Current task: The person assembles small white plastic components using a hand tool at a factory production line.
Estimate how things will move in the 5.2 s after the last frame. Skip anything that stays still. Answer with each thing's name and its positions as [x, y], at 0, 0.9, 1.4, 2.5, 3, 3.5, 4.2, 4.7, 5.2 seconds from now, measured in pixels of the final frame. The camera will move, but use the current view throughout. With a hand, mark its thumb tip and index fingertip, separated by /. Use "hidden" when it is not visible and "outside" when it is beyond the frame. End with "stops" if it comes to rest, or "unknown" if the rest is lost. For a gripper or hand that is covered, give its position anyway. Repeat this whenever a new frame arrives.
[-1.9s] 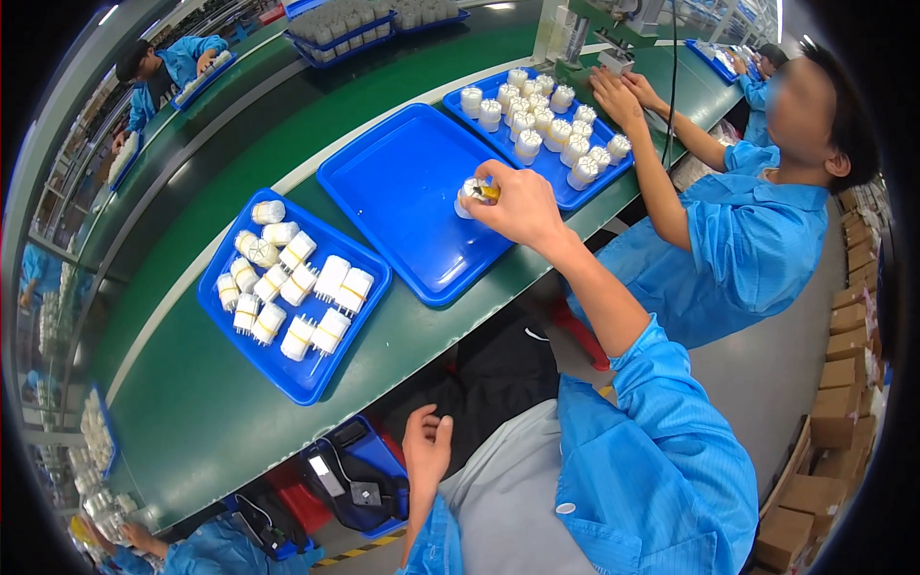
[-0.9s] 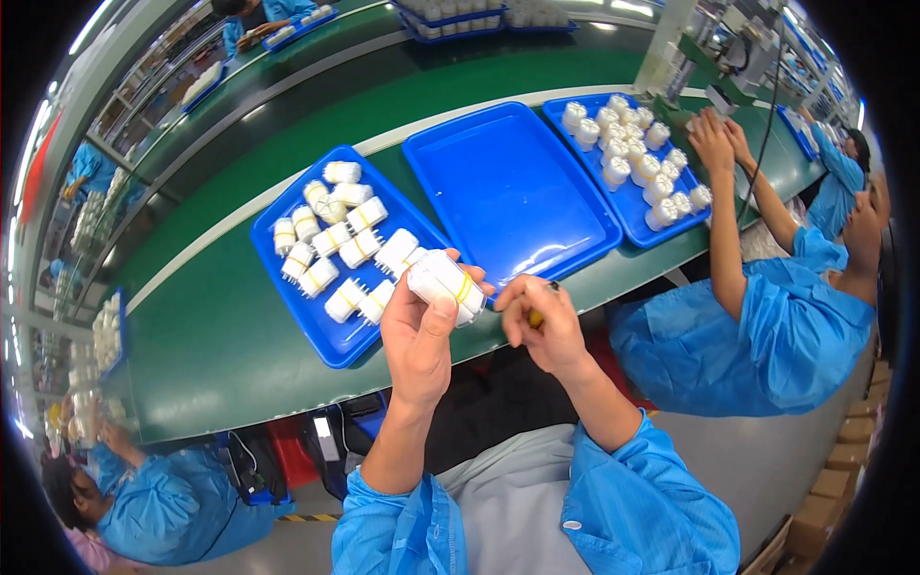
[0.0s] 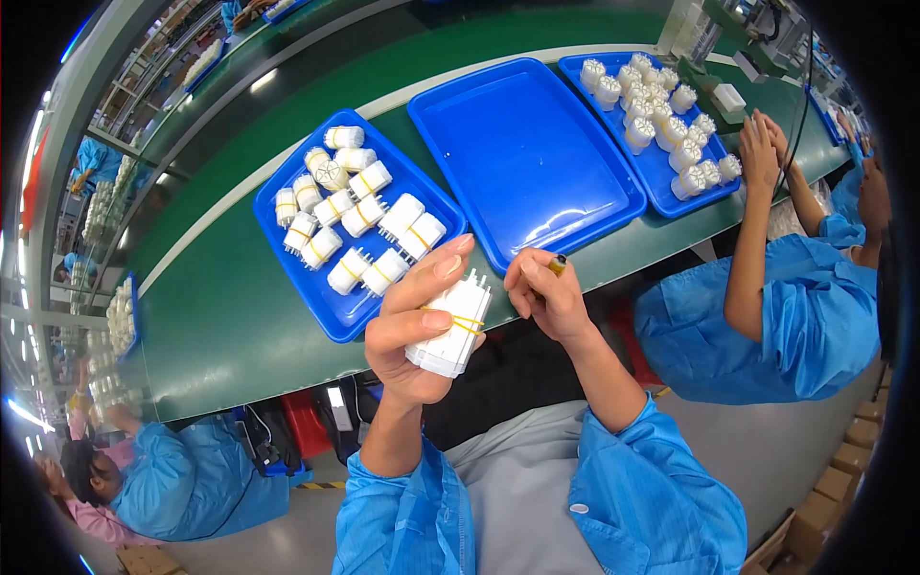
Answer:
yellow-handled screwdriver: [555, 266] [563, 272] [568, 275] [596, 299] [608, 321] [596, 284] [559, 300] [633, 274] [703, 186]
rubber-banded bundle of white plastic parts: [450, 326] [458, 305] [435, 296] [477, 326] [467, 331] [440, 313] [362, 291] [323, 305] [327, 300]
left hand: [495, 340]/[440, 314] [452, 308]/[456, 279] [458, 304]/[424, 261] [494, 332]/[477, 290] [493, 341]/[472, 298] [391, 310]/[452, 279] [344, 295]/[355, 263] [314, 296]/[294, 285] [311, 299]/[292, 284]

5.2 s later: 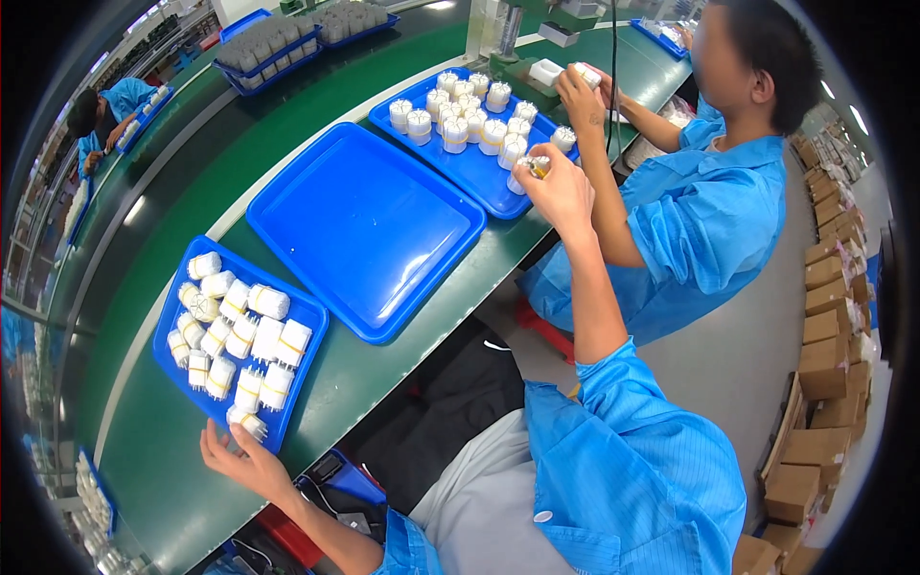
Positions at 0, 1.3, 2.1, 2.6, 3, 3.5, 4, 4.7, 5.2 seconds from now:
yellow-handled screwdriver: [538, 168] [409, 337] [428, 331] [419, 343] [490, 333] [498, 383] [479, 346] [440, 336] [429, 341]
rubber-banded bundle of white plastic parts: [522, 175] [319, 382] [353, 386] [348, 411] [357, 405] [377, 407] [377, 405] [337, 404] [327, 405]
left hand: [230, 428]/[210, 420] [324, 388]/[320, 348] [370, 394]/[346, 362] [368, 400]/[363, 396] [373, 406]/[345, 382] [399, 400]/[373, 377] [396, 400]/[373, 375] [366, 402]/[339, 365] [331, 407]/[328, 360]
right hand: [521, 165]/[540, 151] [402, 299]/[389, 336] [402, 326]/[395, 354] [401, 330]/[396, 357] [531, 290]/[482, 358] [550, 359]/[486, 402] [470, 319]/[462, 385] [436, 302]/[442, 350] [423, 314]/[432, 354]

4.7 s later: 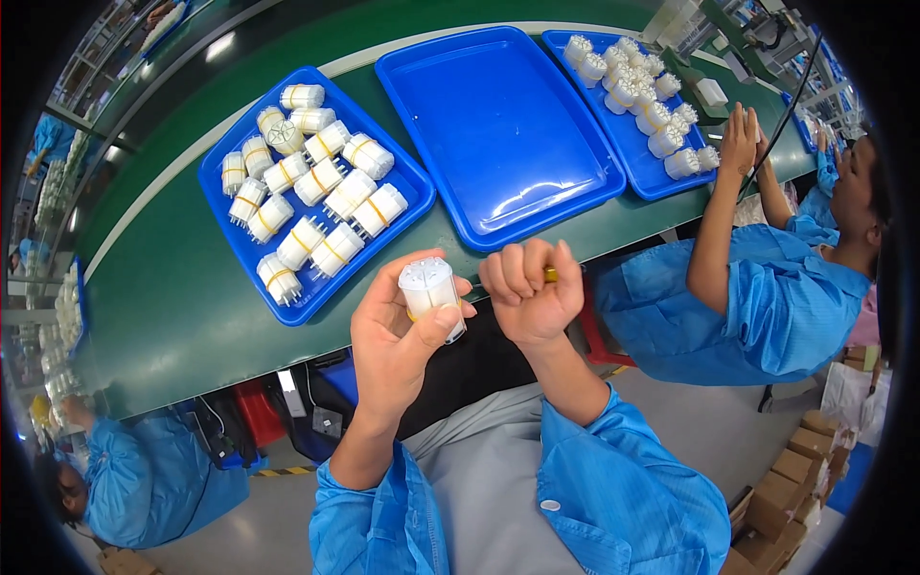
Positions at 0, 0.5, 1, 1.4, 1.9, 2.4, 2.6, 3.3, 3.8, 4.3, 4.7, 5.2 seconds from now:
yellow-handled screwdriver: [551, 275] [533, 273] hidden hidden hidden hidden hidden hidden hidden [627, 208] [678, 153] [637, 240]
rubber-banded bundle of white plastic parts: [433, 298] [428, 295] [437, 299] [427, 289] [418, 294] [417, 299] [424, 303] [219, 238] [213, 166] [207, 170] [217, 165] [217, 165]
rubber-banded bundle of white plastic parts: [681, 164] [681, 164] [681, 164] [681, 164] [681, 164] [681, 164] [681, 164] [681, 164] [681, 164] [681, 164] [673, 156] [579, 212]
left hand: [456, 309]/[436, 255] [422, 298]/[430, 244] [421, 308]/[450, 242] [420, 289]/[437, 236] [414, 298]/[423, 238] [425, 313]/[421, 246] [425, 312]/[432, 247] [232, 235]/[203, 212] [209, 166]/[193, 154] [196, 176]/[188, 168] [208, 359]/[218, 315] [535, 314]/[503, 240]
right hand: [566, 239]/[543, 288] [544, 244]/[526, 287] [538, 248]/[524, 290] [538, 249]/[524, 291] [537, 250]/[525, 292] [533, 251]/[524, 293] [534, 252]/[524, 293] [535, 251]/[528, 289] [522, 254]/[517, 289] [602, 180]/[597, 188] [672, 153]/[691, 145] [629, 213]/[602, 202]

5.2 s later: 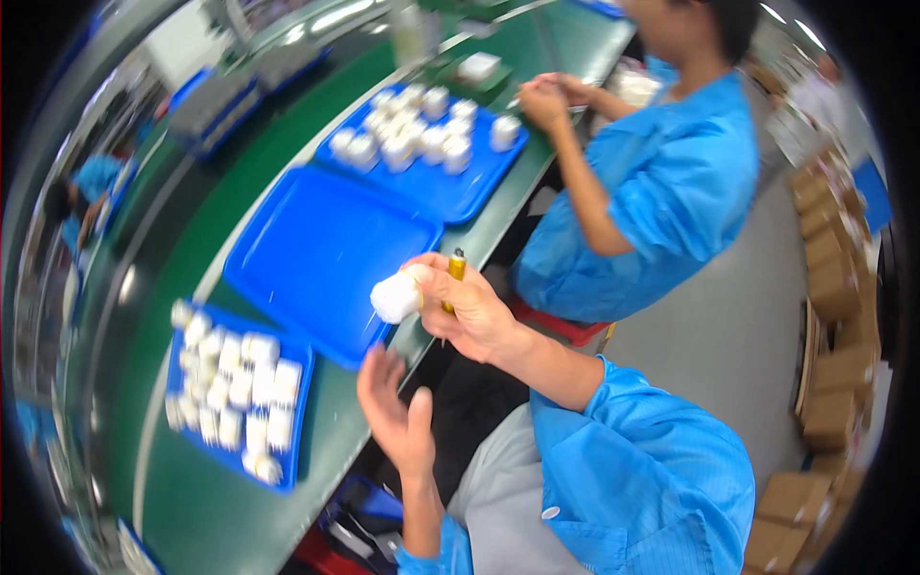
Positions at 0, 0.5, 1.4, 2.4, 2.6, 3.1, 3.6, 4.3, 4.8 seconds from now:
yellow-handled screwdriver: [454, 276] [413, 342] [411, 342] [474, 361] [464, 370] [460, 368] [472, 339] [461, 314] [427, 328]
rubber-banded bundle of white plastic parts: [398, 295] [358, 382] [389, 408] [392, 416] [397, 419] [399, 413] [382, 418] [371, 422] [358, 435]
left hand: [426, 388]/[371, 352] [359, 391]/[348, 359] [404, 396]/[380, 392] [407, 411]/[368, 395] [412, 412]/[371, 392] [407, 411]/[375, 392] [398, 418]/[380, 396] [342, 429]/[363, 384] [358, 448]/[349, 395]
right hand: [426, 266]/[408, 272] [407, 300]/[397, 347] [402, 311]/[407, 353] [509, 317]/[472, 383] [496, 327]/[465, 391] [498, 318]/[457, 390] [505, 287]/[469, 364] [484, 260]/[456, 339] [433, 285]/[429, 346]

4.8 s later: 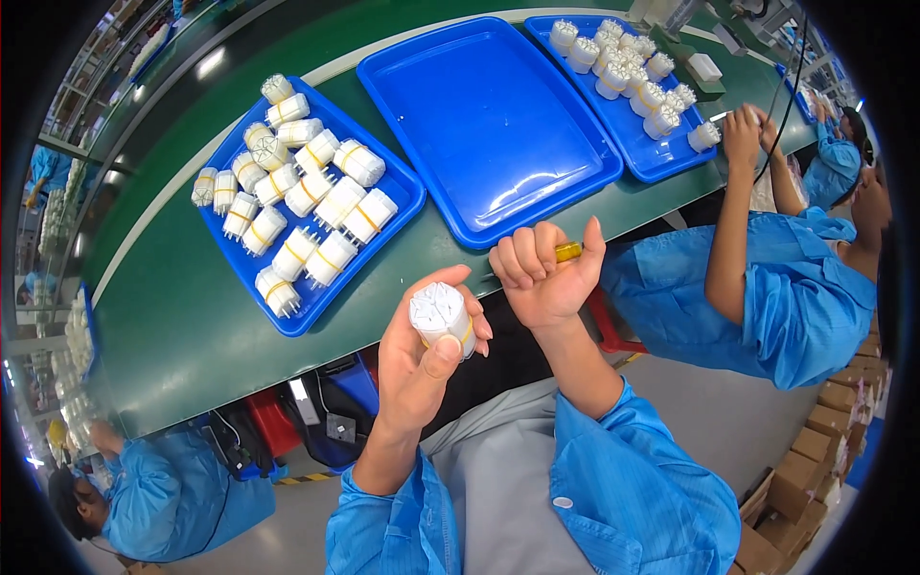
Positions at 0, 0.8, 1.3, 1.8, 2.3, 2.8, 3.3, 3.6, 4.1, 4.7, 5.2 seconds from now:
yellow-handled screwdriver: [566, 252] [565, 253] [564, 254] [561, 253] [677, 146] [646, 192] [531, 257] [535, 253] stops
rubber-banded bundle of white plastic parts: [441, 319] [431, 318] [390, 290] [232, 148] stops
rubber-banded bundle of white plastic parts: [661, 122] [661, 122] [661, 122] [661, 122] [661, 122] [619, 148] [433, 275] [442, 290] [470, 300] [483, 310] [489, 332]
left hand: [453, 339]/[458, 269] [399, 316]/[435, 261] [375, 293]/[378, 237] [229, 151]/[223, 137] [225, 336]/[234, 286] [489, 346]/[488, 300] [419, 280]/[436, 233] [436, 297]/[449, 247] [500, 316]/[468, 266] [478, 321]/[482, 276] [478, 318]/[496, 305]

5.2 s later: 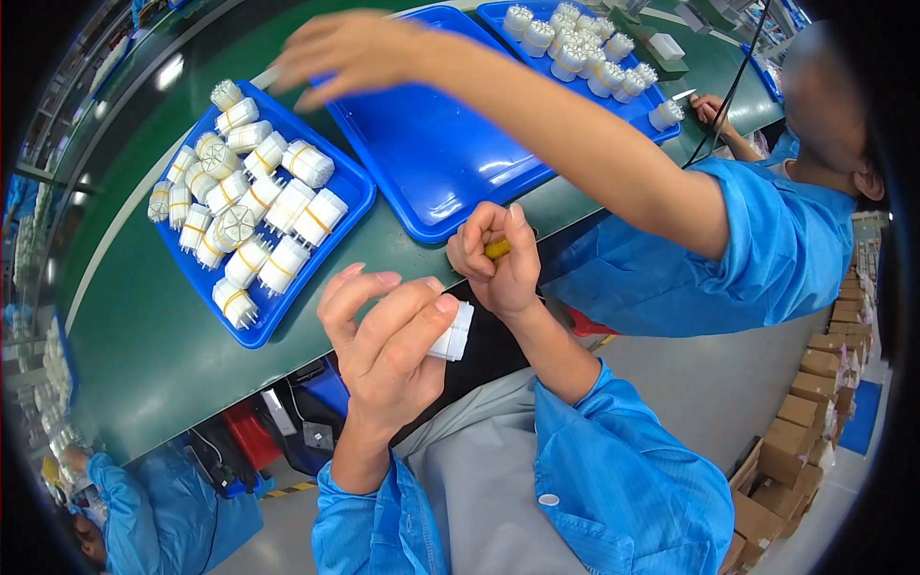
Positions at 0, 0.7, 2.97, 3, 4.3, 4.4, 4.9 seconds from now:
yellow-handled screwdriver: [497, 247] [498, 247] [548, 238] [560, 244] [558, 273] [565, 271] [577, 275]
rubber-banded bundle of white plastic parts: [448, 329] [388, 357] [397, 312] [402, 314] [397, 303] [401, 305] [429, 333]
left hand: [436, 315]/[451, 301] [438, 330]/[370, 360] [447, 316]/[403, 289] [448, 316]/[405, 290] [432, 294]/[408, 280] [437, 299]/[412, 283] [456, 329]/[432, 302]
right hand: [519, 204]/[474, 250] [521, 201]/[477, 246] [577, 199]/[529, 257] [597, 200]/[547, 261] [592, 229]/[548, 295] [605, 225]/[554, 295] [628, 225]/[560, 310]

